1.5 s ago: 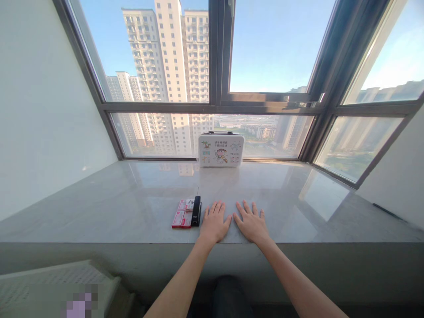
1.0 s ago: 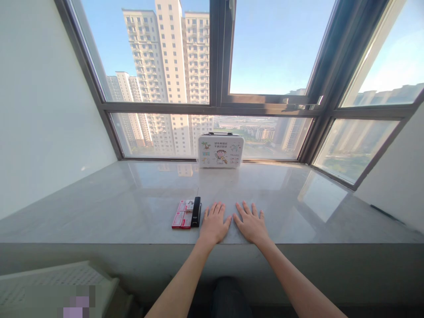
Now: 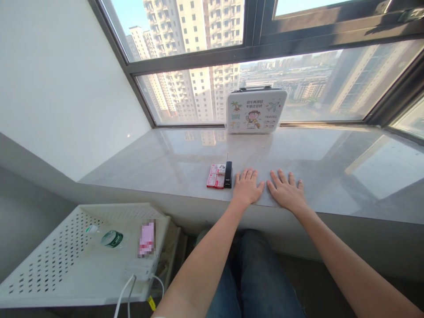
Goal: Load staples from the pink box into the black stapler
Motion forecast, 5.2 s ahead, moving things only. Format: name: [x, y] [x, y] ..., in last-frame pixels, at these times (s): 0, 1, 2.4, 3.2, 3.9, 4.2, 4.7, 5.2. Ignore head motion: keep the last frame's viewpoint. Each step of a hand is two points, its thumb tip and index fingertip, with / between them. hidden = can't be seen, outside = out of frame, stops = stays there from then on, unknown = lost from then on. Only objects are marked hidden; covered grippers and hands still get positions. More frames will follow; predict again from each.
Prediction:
black stapler: [228, 174] [228, 174] [228, 174] [228, 174] [228, 174] [228, 174] [228, 174] [261, 176]
pink staple box: [219, 181] [219, 181] [219, 178] [263, 189] [253, 188] [254, 187] [263, 188] [258, 187]
left hand: [264, 182]/[258, 171] [262, 187]/[258, 174] [239, 184]/[236, 172] [253, 191]/[254, 179] [253, 191]/[253, 180] [253, 191]/[253, 180] [256, 183]/[255, 184] [249, 180]/[246, 176]
right hand: [270, 184]/[274, 172] [266, 184]/[270, 175] [308, 174]/[296, 174] [278, 184]/[279, 189] [261, 185]/[257, 186] [264, 182]/[261, 184] [272, 191]/[270, 185] [256, 174]/[254, 174]

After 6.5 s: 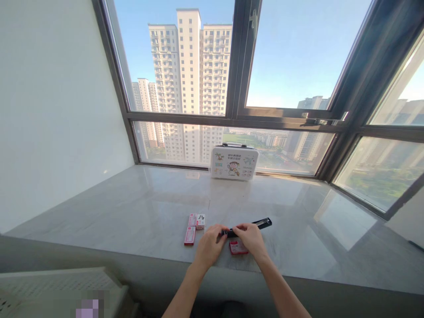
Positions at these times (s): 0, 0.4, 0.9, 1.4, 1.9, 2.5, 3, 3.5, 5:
black stapler: [240, 230] [240, 229] [239, 229] [238, 230] [241, 232] [250, 233] [246, 239] [242, 239] [242, 239]
pink staple box: [189, 236] [189, 236] [189, 236] [189, 236] [189, 236] [189, 236] [189, 236] [191, 235] [234, 245]
pink staple box: [192, 220] [192, 220] [192, 220] [192, 220] [192, 220] [192, 220] [192, 220] [192, 220] [209, 241]
left hand: [225, 236]/[229, 231] [227, 236]/[228, 229] [229, 232]/[228, 228] [229, 236]/[227, 231] [230, 239]/[229, 231] [233, 251]/[251, 246] [232, 262]/[234, 231] [186, 243]/[192, 231] [212, 252]/[210, 232]
right hand: [235, 227]/[234, 232] [233, 226]/[234, 230] [235, 224]/[236, 229] [233, 227]/[233, 232] [250, 221]/[249, 221] [249, 231]/[252, 230] [247, 236]/[240, 238] [246, 235]/[244, 233] [243, 237]/[241, 235]

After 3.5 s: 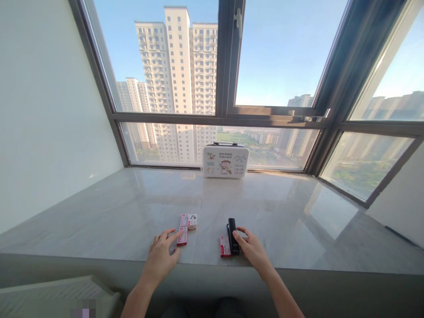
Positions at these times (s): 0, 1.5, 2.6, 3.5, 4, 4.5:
black stapler: [233, 236] [233, 235] [234, 237] [271, 228] [288, 227] [288, 229]
pink staple box: [225, 246] [225, 246] [228, 253] [261, 241] [281, 239] hidden
pink staple box: [182, 236] [225, 242] [226, 249] [262, 238] [281, 237] hidden
pink staple box: [184, 220] [200, 241] [226, 239] [263, 232] [282, 230] [282, 231]
small white printed box: [192, 221] [192, 221] [194, 220] [256, 220] [264, 220] [273, 220]
left hand: [177, 244]/[183, 231] [202, 251]/[200, 232] [196, 216]/[191, 226] [263, 220]/[258, 233] unknown
right hand: [236, 232]/[235, 230] [232, 234]/[232, 232] [232, 257]/[240, 233] [269, 248]/[267, 241] [293, 247]/[290, 231] [297, 253]/[299, 239]

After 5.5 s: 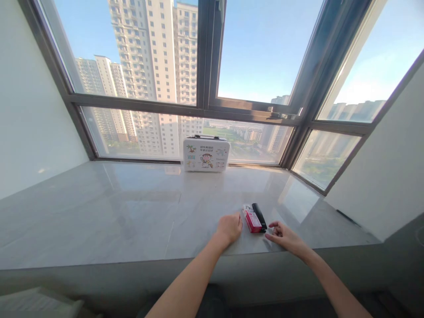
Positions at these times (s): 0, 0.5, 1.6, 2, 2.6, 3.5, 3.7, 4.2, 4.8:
left hand: [241, 220]/[240, 221] [194, 217]/[192, 207] [194, 220]/[192, 208] stops
right hand: [267, 236]/[268, 230] [220, 231]/[224, 237] [212, 223]/[217, 211] stops

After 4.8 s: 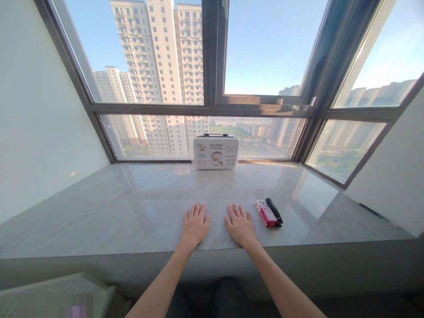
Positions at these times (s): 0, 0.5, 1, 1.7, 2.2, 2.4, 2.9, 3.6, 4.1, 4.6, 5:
black stapler: [274, 212] [274, 212] [274, 212] [274, 212] [261, 211] [256, 210] [225, 212] [226, 214] [226, 215] [220, 216] [225, 215]
pink staple box: hidden hidden hidden hidden hidden hidden hidden [203, 218] [204, 216] [222, 230] [222, 230]
pink staple box: [269, 215] [269, 215] [269, 215] [269, 215] [255, 213] [249, 213] [203, 212] [175, 221] stops
small white printed box: [261, 205] [261, 205] [261, 205] [261, 205] [250, 204] [246, 204] [206, 201] stops
left hand: [208, 216]/[205, 206] [208, 216]/[205, 206] [208, 216]/[206, 205] [208, 217]/[206, 206] [208, 216]/[205, 205] [211, 216]/[206, 207] [208, 216]/[201, 208] [180, 219]/[174, 220] [208, 216]/[205, 208] [223, 238]/[223, 221] [217, 236]/[218, 221]

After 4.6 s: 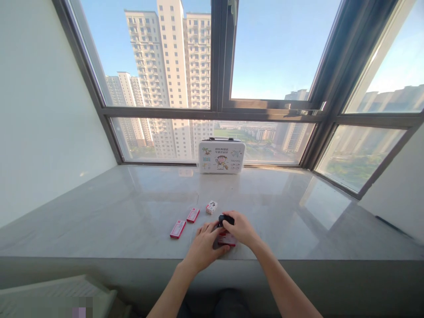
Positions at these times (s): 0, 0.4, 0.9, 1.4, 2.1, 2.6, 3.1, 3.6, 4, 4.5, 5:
black stapler: [225, 223] [231, 222] [238, 222] [238, 222] [238, 222] [238, 222] [232, 222] [229, 223] [231, 223] [235, 226] [246, 231]
pink staple box: [227, 240] [227, 240] [226, 238] [221, 238] [222, 236] [228, 238] [230, 237] [230, 241] [187, 231] [195, 230] hidden
pink staple box: [193, 215] [193, 215] [193, 215] [193, 215] [193, 215] [193, 215] [193, 215] [193, 215] [193, 215] [195, 212] [203, 207]
left hand: [228, 248]/[228, 229] [222, 245]/[223, 229] [223, 245]/[222, 234] [219, 245]/[219, 234] [217, 244]/[216, 232] [220, 232]/[218, 242] [225, 231]/[224, 229] [235, 246]/[232, 236] [191, 230]/[188, 230] [200, 228]/[201, 211] [212, 218]/[214, 210]
right hand: [227, 222]/[223, 214] [243, 206]/[239, 207] [234, 234]/[236, 242] [225, 226]/[225, 226] [226, 237]/[226, 237] [237, 231]/[246, 245] [237, 212]/[238, 212] [224, 222]/[227, 220] [227, 221]/[231, 220] [231, 223]/[232, 222] [245, 225]/[242, 227]

